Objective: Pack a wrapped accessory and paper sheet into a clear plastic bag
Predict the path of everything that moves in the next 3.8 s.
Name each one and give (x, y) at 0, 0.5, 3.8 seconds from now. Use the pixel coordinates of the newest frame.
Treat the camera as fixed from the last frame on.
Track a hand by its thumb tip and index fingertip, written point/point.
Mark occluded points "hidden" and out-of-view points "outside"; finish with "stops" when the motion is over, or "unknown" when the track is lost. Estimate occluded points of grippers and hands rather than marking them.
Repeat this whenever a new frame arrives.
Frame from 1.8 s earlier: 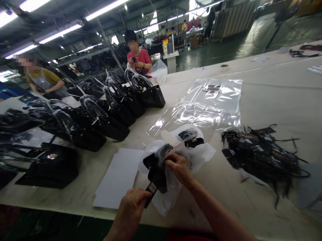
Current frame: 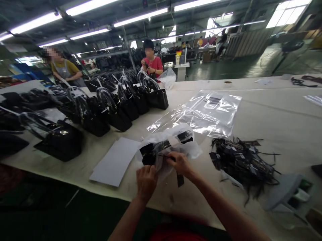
black handbag in white wrapping: (166, 152) (169, 152) (180, 125)
left hand: (156, 169)/(154, 167) (142, 150)/(140, 152) (177, 142)/(178, 136)
right hand: (167, 161)/(166, 159) (161, 167)/(161, 163) (187, 143)/(187, 139)

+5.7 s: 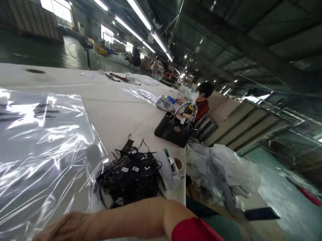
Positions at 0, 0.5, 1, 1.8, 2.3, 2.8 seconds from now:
clear plastic bag: hidden (34, 180) outside outside outside outside

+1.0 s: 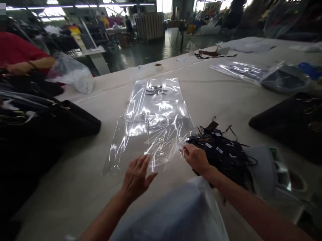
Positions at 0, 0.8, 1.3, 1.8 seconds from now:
black handbag in white wrapping: (174, 216) (174, 216) (174, 216) outside
clear plastic bag: (151, 139) (145, 143) (144, 159) (149, 168)
left hand: (154, 172)/(149, 158) (96, 182)/(98, 188) unknown
right hand: (182, 149)/(184, 150) (190, 162)/(195, 159) (190, 168)/(196, 173) (205, 193)/(206, 200)

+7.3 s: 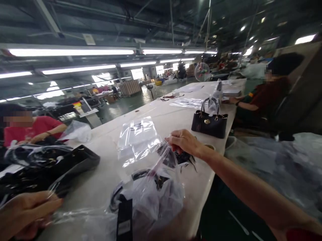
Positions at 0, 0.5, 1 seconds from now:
black handbag in white wrapping: (148, 202) (180, 187) (149, 204)
clear plastic bag: (138, 195) (176, 174) (148, 197)
right hand: (164, 140)/(172, 147) (164, 149)/(175, 157) (163, 157)/(175, 165)

